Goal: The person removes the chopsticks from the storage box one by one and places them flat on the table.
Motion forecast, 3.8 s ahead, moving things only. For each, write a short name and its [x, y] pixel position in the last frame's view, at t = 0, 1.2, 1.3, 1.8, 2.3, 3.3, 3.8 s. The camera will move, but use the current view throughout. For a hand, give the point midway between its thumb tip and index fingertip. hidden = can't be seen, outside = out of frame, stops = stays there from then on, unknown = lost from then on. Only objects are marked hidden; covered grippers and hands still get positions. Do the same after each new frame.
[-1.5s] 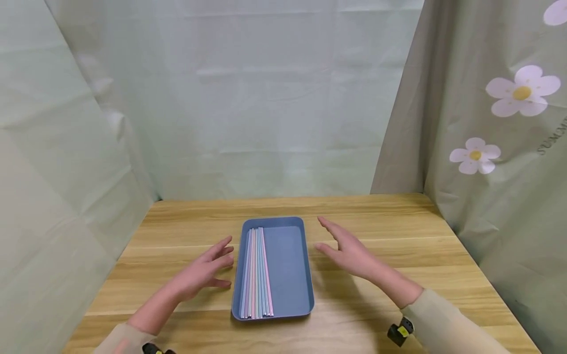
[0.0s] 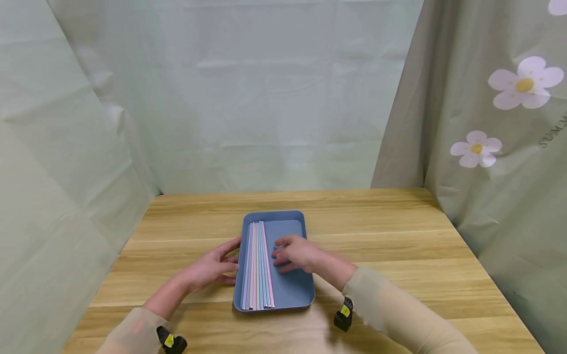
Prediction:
pink chopstick: [268, 263] [268, 263] [268, 263] [268, 263] [261, 263] [263, 263] [276, 248]
right hand: [265, 253] [258, 257] [258, 257] [264, 251] [254, 259] [251, 260] [264, 243]

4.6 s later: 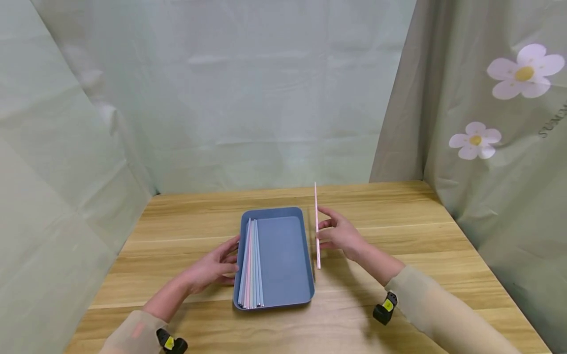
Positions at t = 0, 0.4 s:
pink chopstick: [317, 225] [337, 238]
right hand: [307, 222] [328, 232]

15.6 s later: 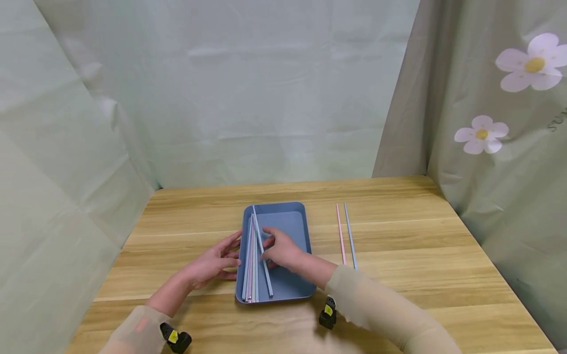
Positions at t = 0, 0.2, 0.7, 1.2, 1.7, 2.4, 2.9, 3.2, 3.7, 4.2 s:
pale blue-green chopstick: [262, 250] [265, 244] [281, 233] [308, 226] [350, 224] [364, 236] stops
right hand: [251, 243] [253, 238] [270, 226] [298, 218] [339, 217] [353, 230] [353, 232] [352, 234] [352, 235] [355, 221]

